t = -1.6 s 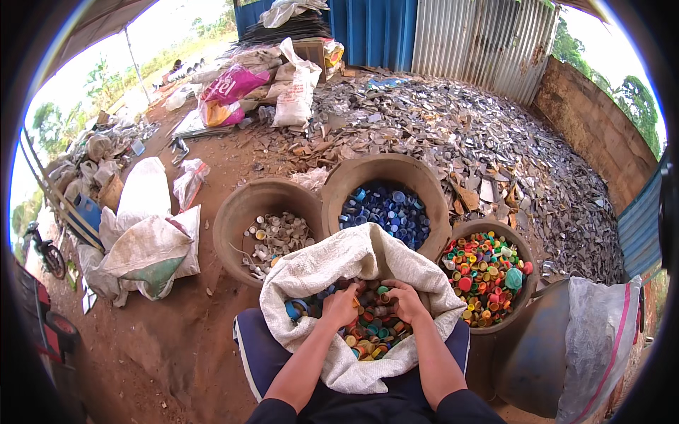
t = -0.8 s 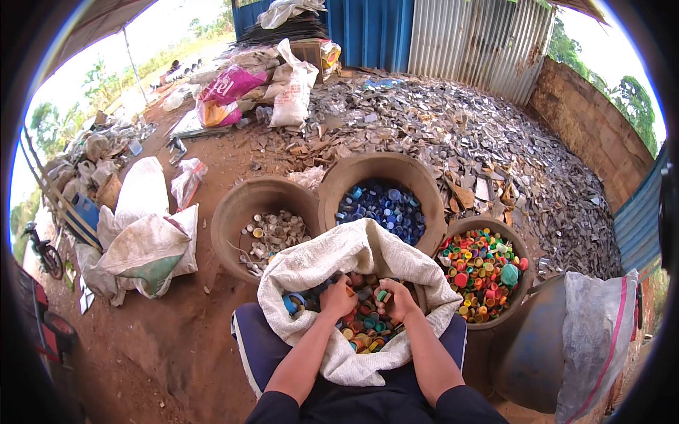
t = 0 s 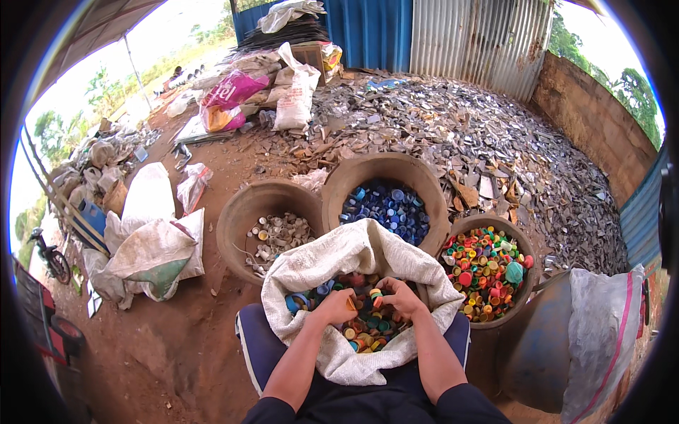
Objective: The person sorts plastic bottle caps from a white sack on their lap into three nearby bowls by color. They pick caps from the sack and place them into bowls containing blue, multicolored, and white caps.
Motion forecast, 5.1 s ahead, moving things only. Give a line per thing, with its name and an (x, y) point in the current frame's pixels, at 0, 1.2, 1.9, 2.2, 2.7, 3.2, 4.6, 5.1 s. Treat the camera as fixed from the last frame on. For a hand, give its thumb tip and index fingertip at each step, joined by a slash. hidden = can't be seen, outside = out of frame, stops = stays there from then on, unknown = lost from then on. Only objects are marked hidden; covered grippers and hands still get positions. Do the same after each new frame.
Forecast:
handful of multicolored bottle caps: (378, 298) (380, 295) (378, 309) (376, 309) (384, 298) (365, 303) (364, 305) (411, 278)
orange bottle cap: (351, 303) (345, 297) (356, 315) (347, 306) (332, 290) (337, 291) (371, 289) (427, 268)
left hand: (355, 314)/(353, 304) (354, 307)/(350, 298) (359, 324)/(358, 311) (356, 323)/(358, 312) (351, 303)/(345, 292) (358, 303)/(350, 292) (364, 312)/(360, 282) (339, 300)/(334, 280)
right hand: (377, 301)/(375, 289) (381, 282)/(378, 284) (380, 320)/(373, 313) (378, 322)/(374, 313) (393, 290)/(389, 288) (366, 287)/(359, 286) (377, 276)/(355, 284) (435, 260)/(418, 257)

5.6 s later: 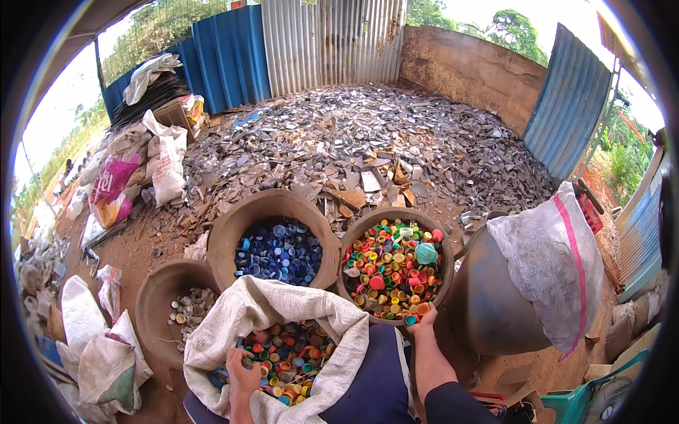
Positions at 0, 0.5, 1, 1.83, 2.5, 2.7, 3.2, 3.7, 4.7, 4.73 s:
handful of green, red and yellow caps: hidden hidden hidden (294, 362) (291, 354) (290, 352) (288, 345) (283, 353) (294, 344) (294, 344)
left hand: (253, 364)/(250, 359) (266, 359)/(262, 361) (270, 365)/(266, 357) (280, 364)/(272, 350) (262, 364)/(257, 356) (277, 369)/(273, 365) (269, 364)/(263, 361) (268, 356)/(257, 342) (261, 355)/(256, 344) (259, 356)/(254, 345)
right hand: (429, 301)/(417, 300) (433, 259)/(424, 263) (315, 329)/(313, 327) (278, 341)/(275, 352) (299, 340)/(296, 332) (284, 360)/(281, 349) (289, 350)/(283, 341) (275, 330)/(269, 342) (282, 332)/(285, 334) (279, 334)/(283, 335)

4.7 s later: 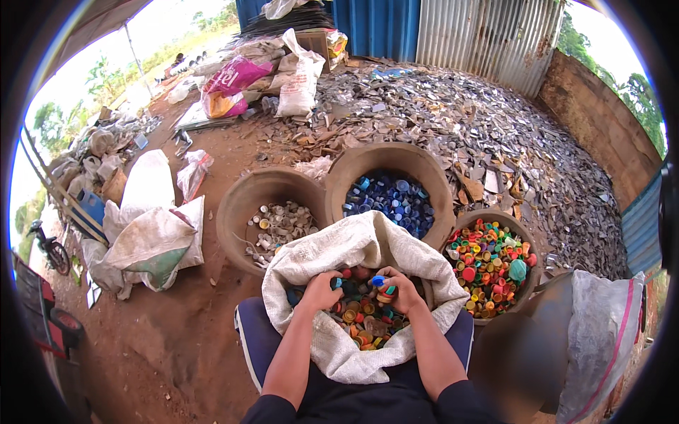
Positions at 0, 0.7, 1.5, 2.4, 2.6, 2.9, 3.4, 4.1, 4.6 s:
handful of green, red and yellow caps: (387, 294) (370, 281) (357, 291) (365, 287) (366, 287) (368, 289) (372, 291) (360, 293) (474, 275)
handful of blue bottle caps: (336, 283) (339, 287) (335, 285) (314, 276) (317, 287) (321, 286) (328, 286) (338, 286) (336, 288)
left hand: (342, 291)/(341, 278) (344, 293)/(347, 281) (337, 286)/(341, 280) (307, 263)/(315, 259) (321, 271)/(322, 272) (335, 294)/(334, 289) (337, 293)/(335, 289) (354, 283)/(345, 274) (344, 288)/(339, 283)
right hand: (379, 279)/(381, 281) (361, 280)/(370, 283) (344, 297)/(353, 284) (360, 278)/(359, 275) (348, 288)/(350, 281) (348, 290)/(345, 280) (371, 273)/(368, 277) (364, 276)/(354, 276) (485, 265)/(481, 259)

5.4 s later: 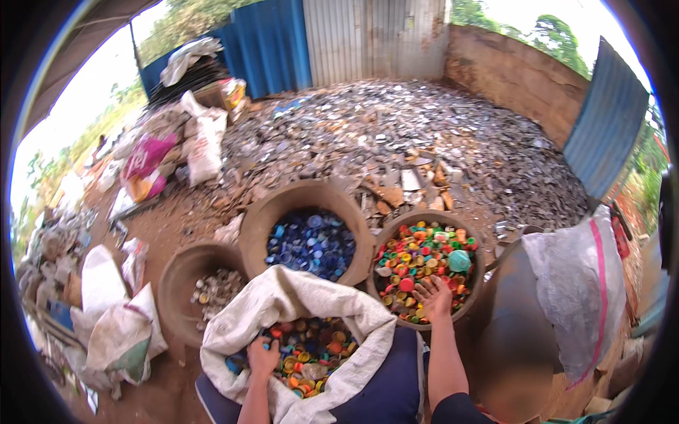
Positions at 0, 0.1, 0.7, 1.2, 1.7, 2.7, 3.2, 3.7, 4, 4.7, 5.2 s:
handful of blue bottle caps: (267, 344) (267, 342) (270, 348) (271, 340) (283, 341) (309, 342) (322, 333) (317, 336) (314, 339) (308, 344) (307, 345)
left hand: (277, 342)/(270, 342) (279, 336)/(275, 337) (279, 340)/(278, 338) (283, 339)/(280, 338) (309, 337)/(306, 333) (300, 342)/(301, 327) (289, 345)/(287, 341) (304, 356)/(294, 345) (306, 353)/(298, 345) (303, 346)/(294, 336) (308, 352)/(304, 346)
right hand: (440, 278)/(432, 275) (421, 287)/(417, 283) (300, 332)/(300, 334) (324, 345)/(323, 335) (330, 330)/(332, 327) (313, 317)/(299, 327) (311, 327)/(314, 324) (313, 342)/(310, 332) (325, 339)/(322, 329) (309, 318)/(294, 330) (305, 325)/(297, 329)

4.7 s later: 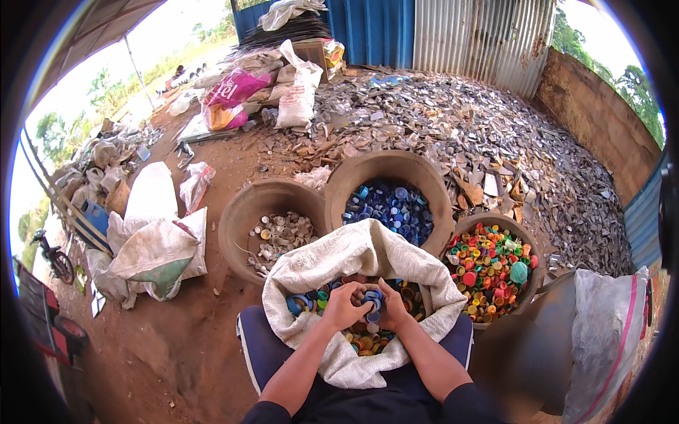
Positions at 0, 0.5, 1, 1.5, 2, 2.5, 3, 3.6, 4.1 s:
handful of blue bottle caps: (373, 304) (373, 304) (395, 298) (384, 302) (393, 294) (387, 296) (390, 299) (396, 293) (395, 304)
left hand: (371, 304)/(364, 292) (374, 312)/(372, 305) (359, 316)/(361, 315) (374, 314)/(372, 308) (354, 293)/(353, 289) (362, 298)/(355, 296) (363, 304)/(358, 303) (369, 282)/(371, 278) (377, 300)/(364, 298)
right hand: (382, 279)/(362, 288) (376, 285)/(366, 287) (391, 288)/(393, 285) (389, 279)/(376, 285) (382, 295)/(386, 286) (379, 295)/(380, 287) (400, 279)/(387, 281) (396, 284)/(396, 277) (394, 286)/(391, 286)

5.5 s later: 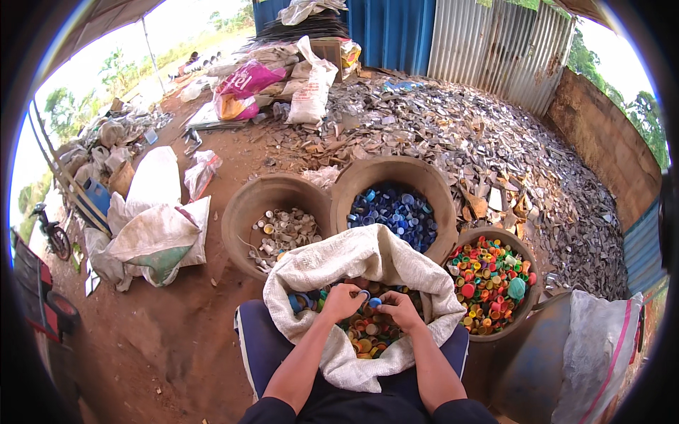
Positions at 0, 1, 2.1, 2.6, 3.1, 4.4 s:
left hand: (365, 294)/(361, 294) (364, 304)/(357, 294) (368, 305)/(365, 306) (357, 316)/(351, 309) (360, 296)/(358, 296) (369, 290)/(374, 294)
right hand: (379, 306)/(379, 304) (364, 307)/(371, 294) (374, 310)/(372, 289) (377, 328)/(373, 303) (372, 310)/(374, 297) (373, 302)/(374, 299)

